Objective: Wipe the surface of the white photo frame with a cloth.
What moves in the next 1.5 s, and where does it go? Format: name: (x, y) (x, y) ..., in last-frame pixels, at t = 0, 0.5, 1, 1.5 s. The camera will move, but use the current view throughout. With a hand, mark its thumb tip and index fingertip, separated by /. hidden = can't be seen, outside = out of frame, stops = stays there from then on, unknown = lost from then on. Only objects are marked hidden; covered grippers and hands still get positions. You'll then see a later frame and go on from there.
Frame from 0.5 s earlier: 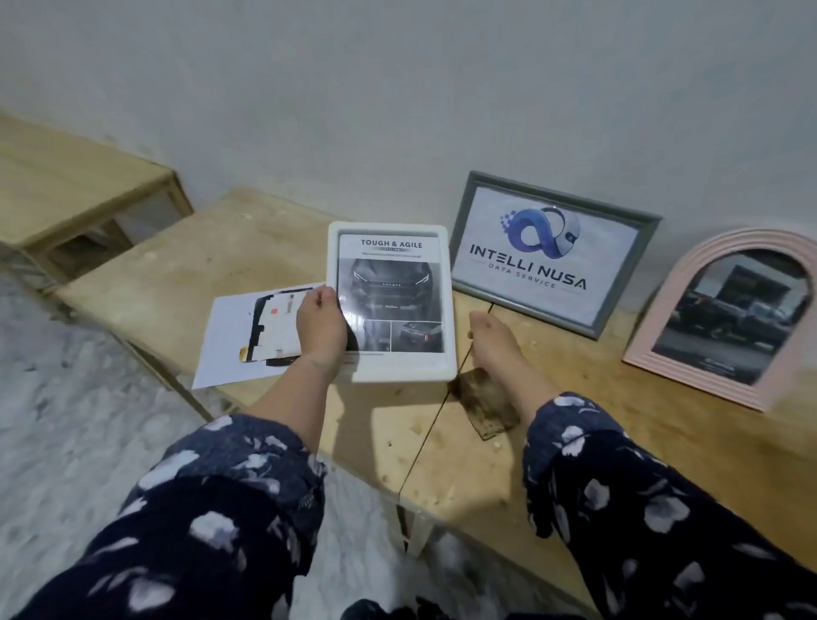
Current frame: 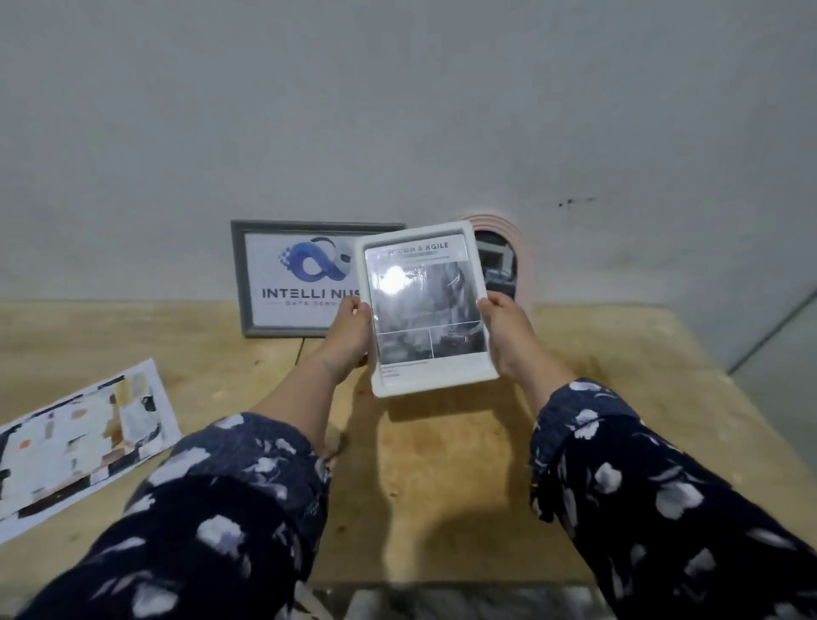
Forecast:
white photo frame: (425, 308) (641, 278) (645, 284) (618, 304)
left hand: (363, 304)/(374, 308) (589, 255)/(624, 282) (586, 239)/(618, 265) (565, 265)/(599, 285)
right hand: (484, 302)/(474, 296) (702, 288)/(688, 279) (689, 311)/(679, 278) (659, 322)/(648, 295)

